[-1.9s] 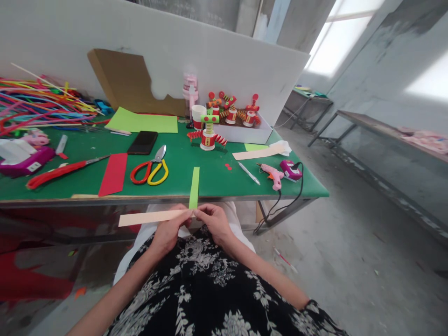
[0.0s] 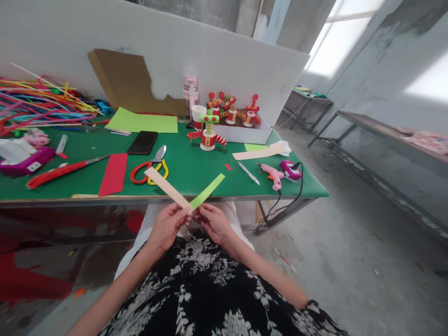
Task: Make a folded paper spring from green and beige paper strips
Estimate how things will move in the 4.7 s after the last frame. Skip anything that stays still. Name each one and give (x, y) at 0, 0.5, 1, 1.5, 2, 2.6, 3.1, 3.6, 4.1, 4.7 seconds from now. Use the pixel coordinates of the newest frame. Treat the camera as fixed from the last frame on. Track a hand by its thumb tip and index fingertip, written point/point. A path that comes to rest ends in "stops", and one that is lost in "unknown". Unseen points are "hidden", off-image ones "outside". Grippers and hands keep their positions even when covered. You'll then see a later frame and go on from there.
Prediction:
green paper strip: (207, 191) (217, 208) (206, 239) (180, 211) (158, 218) (169, 209) (163, 206) (167, 206) (172, 199) (185, 190)
beige paper strip: (168, 189) (178, 188) (179, 189) (198, 182) (194, 186) (204, 185) (202, 188) (200, 186) (208, 187) (216, 193)
left hand: (194, 209)/(191, 208) (200, 212)/(195, 212) (203, 214)/(195, 216) (197, 214)/(197, 212) (194, 208)/(190, 217) (196, 210)/(192, 218) (195, 211)/(187, 222) (196, 211)/(190, 221) (199, 211)/(194, 214) (198, 208)/(195, 210)

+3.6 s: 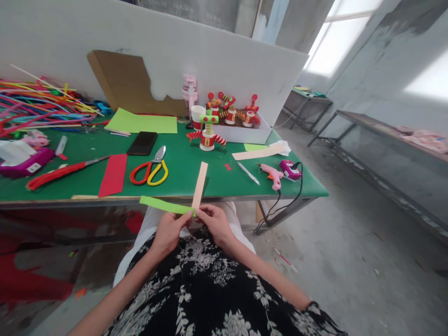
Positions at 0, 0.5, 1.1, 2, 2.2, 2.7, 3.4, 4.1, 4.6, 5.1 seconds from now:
green paper strip: (167, 206) (172, 200) (185, 190) (177, 201) (181, 200) (181, 203) (182, 205) (182, 206) (185, 204) (192, 179)
beige paper strip: (200, 186) (208, 187) (216, 193) (224, 190) (215, 194) (216, 194) (213, 196) (220, 195) (218, 195) (226, 163)
left hand: (196, 211)/(190, 221) (198, 211)/(194, 214) (198, 208)/(195, 210) (190, 209)/(189, 202) (187, 210)/(188, 199) (183, 206)/(186, 198) (181, 200)/(180, 200) (150, 187)/(146, 195) (174, 206)/(176, 215) (167, 165)/(165, 162)
right hand: (193, 209)/(194, 212) (194, 209)/(197, 213) (196, 208)/(198, 210) (201, 214)/(205, 213) (205, 214)/(208, 215) (206, 215)/(208, 216) (203, 219)/(207, 220) (206, 217)/(211, 218) (205, 214)/(210, 216) (214, 186)/(220, 187)

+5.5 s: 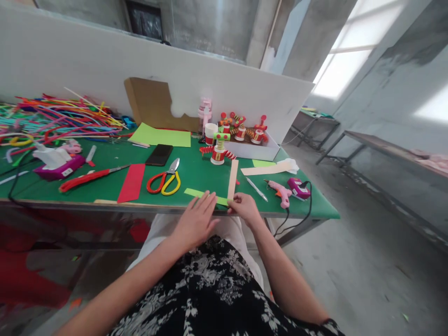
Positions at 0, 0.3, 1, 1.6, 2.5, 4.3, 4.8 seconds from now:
green paper strip: (206, 197) (206, 197) (207, 199) (210, 196) (205, 194) hidden (196, 193)
left hand: (214, 216)/(215, 198) (219, 216)/(214, 197) (193, 198)/(199, 195) (204, 201)/(214, 198) (189, 195)/(196, 193) (273, 195)/(273, 194) (242, 182)/(243, 183)
right hand: (227, 202)/(228, 202) (227, 203)/(229, 202) (227, 203)/(229, 202) (228, 197)/(230, 195) (224, 197)/(220, 193) unknown

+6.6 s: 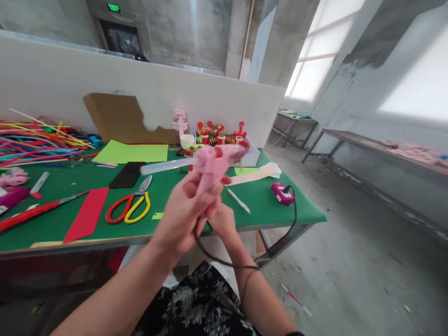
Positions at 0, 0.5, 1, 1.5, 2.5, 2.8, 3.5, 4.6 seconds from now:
green paper strip: (159, 216) (189, 220) (198, 218) (200, 219) (199, 219) (198, 220) (191, 223) (182, 225)
pink hot glue gun: (216, 164) (145, 237) (172, 226) (182, 219) (180, 221) (177, 223) (162, 227) (130, 237)
left hand: (230, 184)/(224, 181) (159, 237)/(162, 248) (180, 230)/(175, 244) (188, 225)/(179, 236) (187, 229)/(174, 239) (181, 232)/(167, 247) (169, 236)/(152, 255) (136, 252)/(116, 269)

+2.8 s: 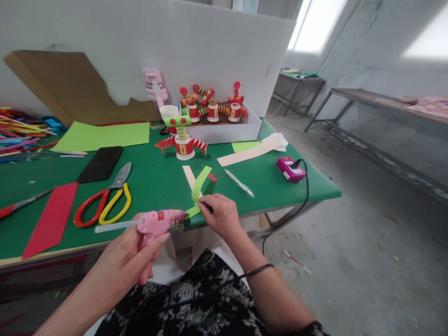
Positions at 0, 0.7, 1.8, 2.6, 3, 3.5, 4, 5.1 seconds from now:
green paper strip: (192, 212) (184, 216) (172, 220) (175, 207) (175, 208) (178, 207) (180, 208) (188, 207)
beige paper strip: (191, 181) (191, 181) (190, 181) (201, 178) stops
pink hot glue gun: (158, 226) (137, 235) (98, 252) (107, 226) (109, 224) (116, 219) (130, 216) (157, 209)
left hand: (168, 234)/(152, 255) (150, 243)/(132, 268) (108, 268)/(88, 289) (119, 239)/(127, 226) (122, 233)/(125, 231) (130, 232)/(113, 247) (144, 225)/(127, 240) (170, 220)/(153, 231)
right hand: (198, 203)/(197, 206) (199, 202)/(198, 206) (200, 200)/(198, 206) (206, 197)/(203, 202) stops

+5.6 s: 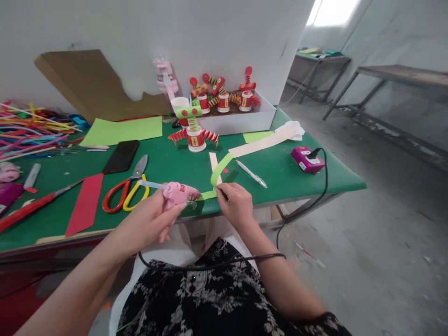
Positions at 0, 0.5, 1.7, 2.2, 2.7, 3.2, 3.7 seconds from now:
green paper strip: (205, 196) (196, 197) (188, 199) (188, 198) (187, 198) stops
pink hot glue gun: (178, 195) (161, 197) hidden (290, 155) (289, 173) (282, 169) (282, 169)
left hand: (187, 206)/(174, 215) (175, 208)/(160, 217) unknown
right hand: (218, 188)/(215, 193) (218, 188)/(216, 193) (218, 188)/(215, 193) (211, 194)/(214, 188) unknown

